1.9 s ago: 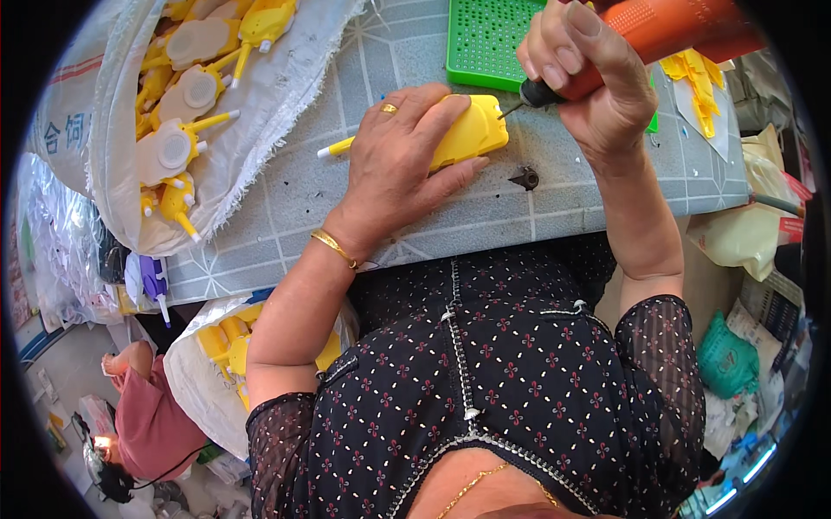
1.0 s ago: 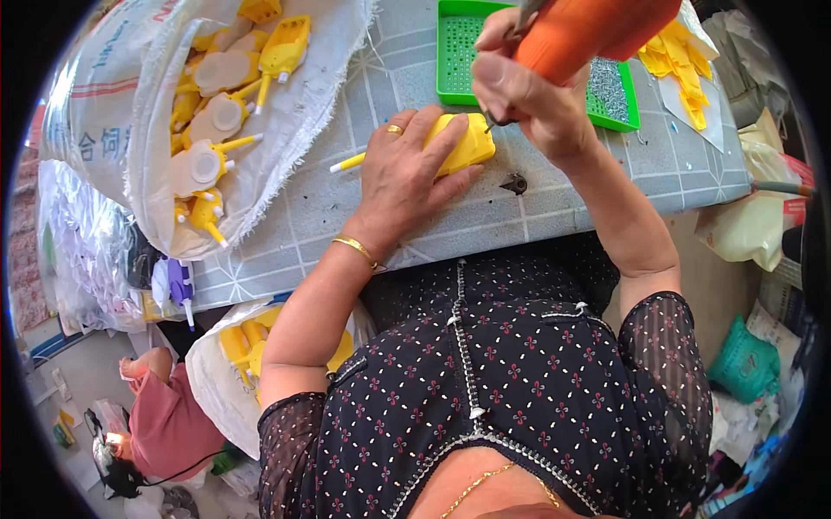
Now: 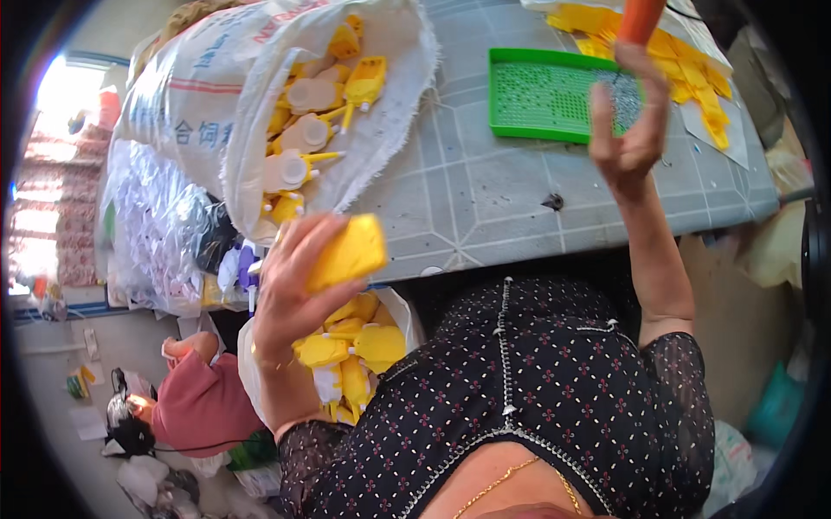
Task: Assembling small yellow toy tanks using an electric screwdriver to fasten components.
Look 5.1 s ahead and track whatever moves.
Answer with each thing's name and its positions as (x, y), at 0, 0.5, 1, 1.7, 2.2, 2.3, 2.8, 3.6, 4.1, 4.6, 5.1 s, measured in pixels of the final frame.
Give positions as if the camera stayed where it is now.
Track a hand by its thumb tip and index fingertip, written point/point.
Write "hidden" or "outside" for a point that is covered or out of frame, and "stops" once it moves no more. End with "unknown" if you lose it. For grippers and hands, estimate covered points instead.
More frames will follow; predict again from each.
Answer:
yellow toy with antenna: (338, 256) (327, 343) hidden hidden hidden hidden hidden hidden hidden hidden hidden
yellow toy with antenna: (365, 82) (357, 90) (414, 151) (469, 180) (465, 181) (470, 186) (478, 196) (473, 191) (469, 190) stops
yellow plastic cover: hidden hidden hidden (701, 120) (497, 159) (493, 170) (490, 201) (489, 208) (484, 208) stops
left hand: (361, 286)/(343, 225) (336, 353)/(320, 325) (364, 152)/(390, 121) (413, 151)/(462, 138) (418, 153)/(461, 134) (419, 155)/(465, 138) (440, 156)/(492, 151) (436, 156)/(478, 143) (430, 157)/(480, 146) stops
right hand: (589, 76)/(610, 48) (372, 103)/(366, 84) (428, 175)/(428, 136) (704, 129)/(705, 116) (522, 187)/(515, 140) (523, 197)/(504, 148) (536, 216)/(493, 196) (519, 236)/(492, 200) (514, 234)/(487, 206) stops

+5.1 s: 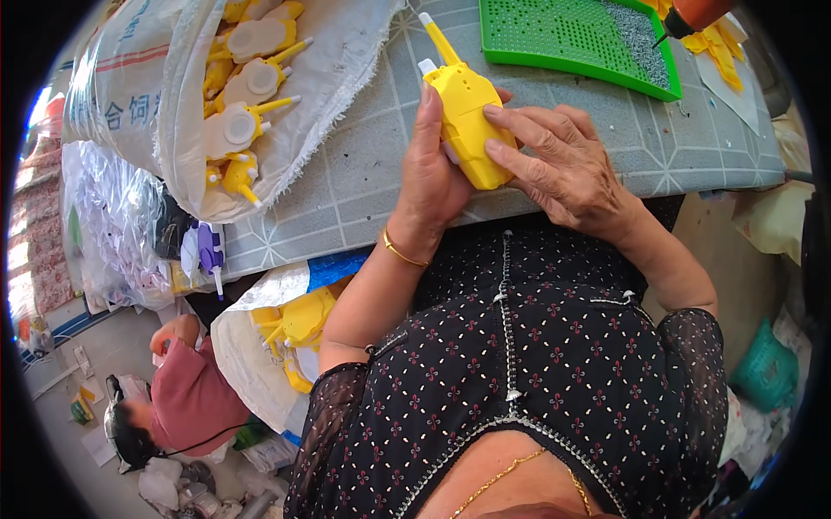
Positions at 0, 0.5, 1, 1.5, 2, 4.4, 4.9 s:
orange electric screwdriver: (695, 13) (695, 13) (695, 13) (695, 13) outside (670, 22) (670, 27)
yellow toy with antenna: (471, 125) (493, 98) (506, 105) (502, 109) (505, 106) stops
yellow plastic cover: (483, 148) (515, 105) (528, 101) (523, 103) (526, 101) stops
left hand: (414, 86)/(478, 73) (435, 101)/(464, 98) (524, 138)/(505, 76) (523, 134)/(509, 79) (527, 132)/(511, 75) (530, 132)/(515, 76) (530, 135)/(518, 78)
right hand: (518, 180)/(491, 145) (525, 140)/(517, 83) (552, 126)/(560, 73) (652, 63)/(691, 38) outside outside outside/(616, 9)

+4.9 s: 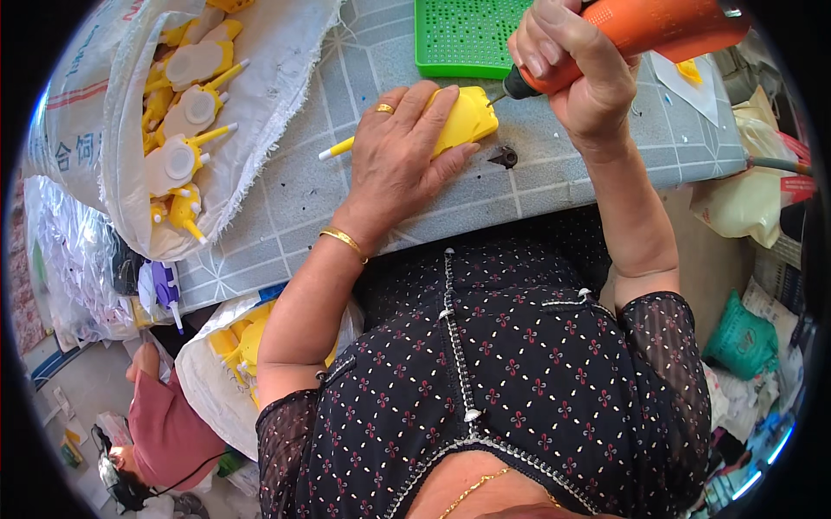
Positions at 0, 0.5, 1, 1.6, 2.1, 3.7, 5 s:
orange electric screwdriver: (623, 32) (561, 19) (688, 22) (637, 2) (605, 2) stops
yellow toy with antenna: (445, 123) (446, 123) (373, 132) hidden hidden hidden hidden
yellow toy with antenna: (170, 165) (170, 165) (170, 165) (170, 165) (172, 151) (442, 150) (401, 158)
yellow plastic cover: (467, 117) (470, 117) (419, 117) hidden hidden hidden hidden
yellow plastic cover: hidden hidden hidden hidden hidden (471, 137) (417, 181)
left hand: (468, 150)/(454, 91) (473, 151)/(460, 93) (432, 164)/(423, 99) (228, 278)/(191, 240) (190, 164)/(180, 121) (371, 96)/(445, 82) (339, 124)/(406, 108)
right hand: (537, 2)/(560, 14) (471, 18)/(485, 22) outside outside (632, 47)/(627, 20) (506, 170)/(493, 111) (453, 213)/(428, 161)

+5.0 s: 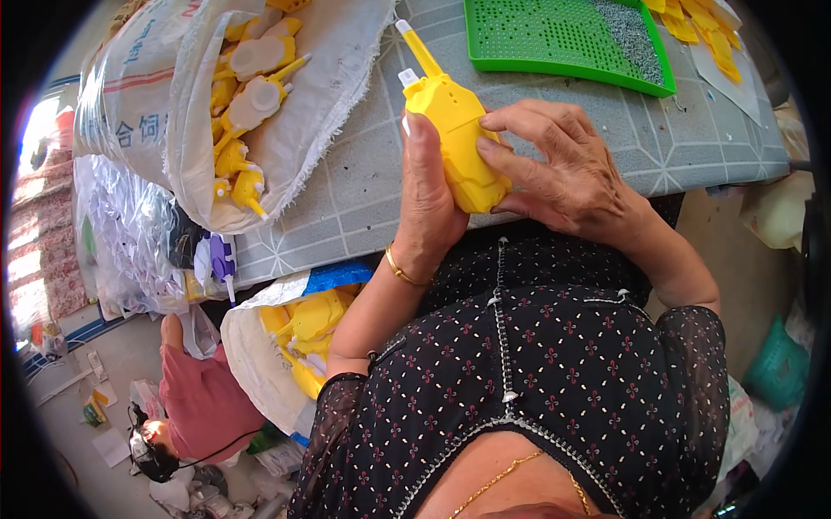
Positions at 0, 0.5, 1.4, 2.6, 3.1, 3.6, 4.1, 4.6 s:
orange electric screwdriver: outside outside outside outside outside (602, 30) (614, 24) (623, 24)
yellow toy with antenna: (457, 140) (464, 115) (507, 115) (501, 109) (503, 105) (498, 110) stops
yellow plastic cover: (473, 165) (491, 122) (509, 114) (512, 116) stops
left hand: (400, 109)/(462, 98) (420, 115)/(455, 111) (512, 144)/(487, 88) (511, 145)/(491, 87) (517, 145)/(493, 86) (519, 144)/(494, 86) stops
right hand: (506, 198)/(482, 144) (513, 154)/(497, 92) (618, 87)/(631, 55) outside outside outside outside (532, 10)/outside

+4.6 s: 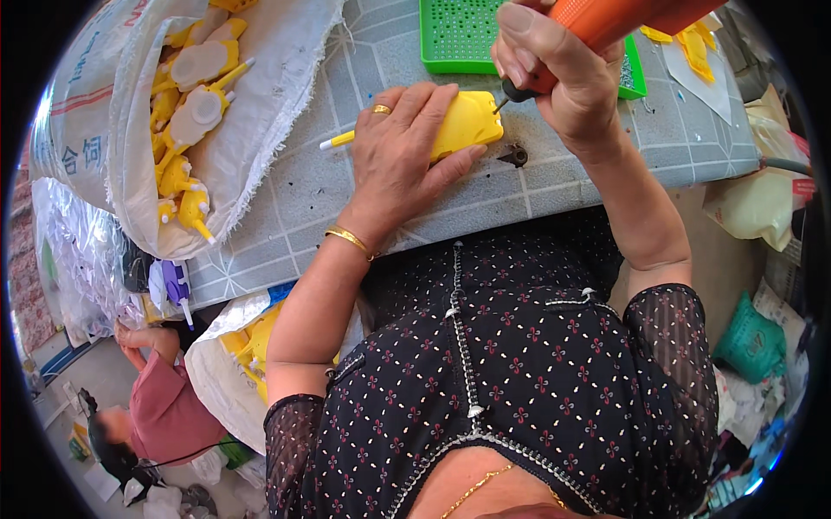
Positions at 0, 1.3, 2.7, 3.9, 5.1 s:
yellow toy with antenna: (451, 125) (273, 359) hidden hidden hidden
yellow toy with antenna: (196, 114) (196, 114) (368, 94) (408, 119) (430, 105)
yellow plastic cover: (471, 121) (287, 353) hidden hidden hidden
yellow plastic cover: hidden hidden (689, 45) (439, 167) (472, 129)
left hand: (475, 152)/(454, 91) (302, 378)/(277, 342) (324, 71)/(420, 53) (336, 108)/(427, 79) (417, 131)/(442, 133)
right hand: (500, 10)/outside (271, 69)/(255, 63) (690, 63)/(690, 65) (470, 208)/(458, 162) (477, 162)/(461, 98)

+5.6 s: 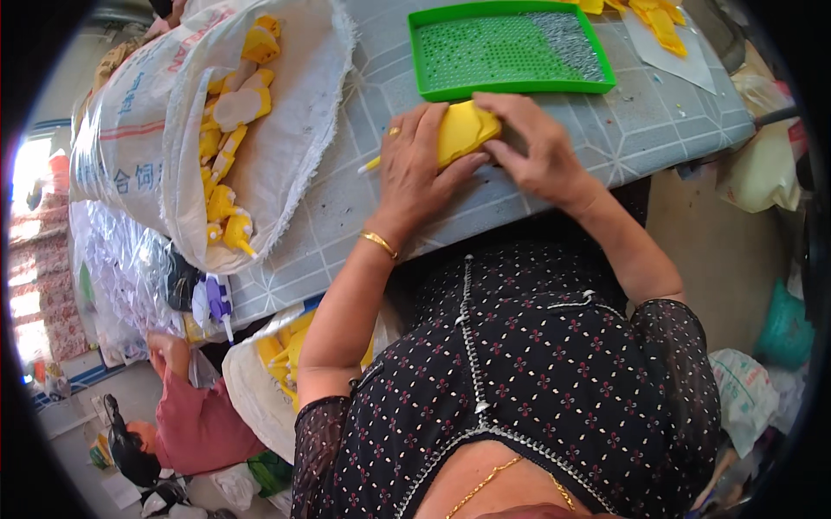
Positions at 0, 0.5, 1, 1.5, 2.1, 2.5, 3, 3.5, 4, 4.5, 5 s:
orange electric screwdriver: hidden outside outside outside (548, 9) (542, 17) (544, 21) (553, 28) (522, 54) (548, 46) (550, 41)
left hand: (476, 160)/(446, 107) (474, 163)/(441, 114) (475, 165)/(445, 114) (476, 165)/(446, 112) (478, 164)/(447, 114) (480, 163)/(447, 114) (480, 164)/(447, 114) (480, 168)/(460, 117) (474, 163)/(494, 126) stops
right hand: (490, 144)/(476, 103) outside outside outside outside (468, 4)/outside (466, 18)/(481, 7) (502, 18)/(501, 4) (464, 26)/(476, 14) (487, 9)/(504, 7) (476, 29)/(492, 23)

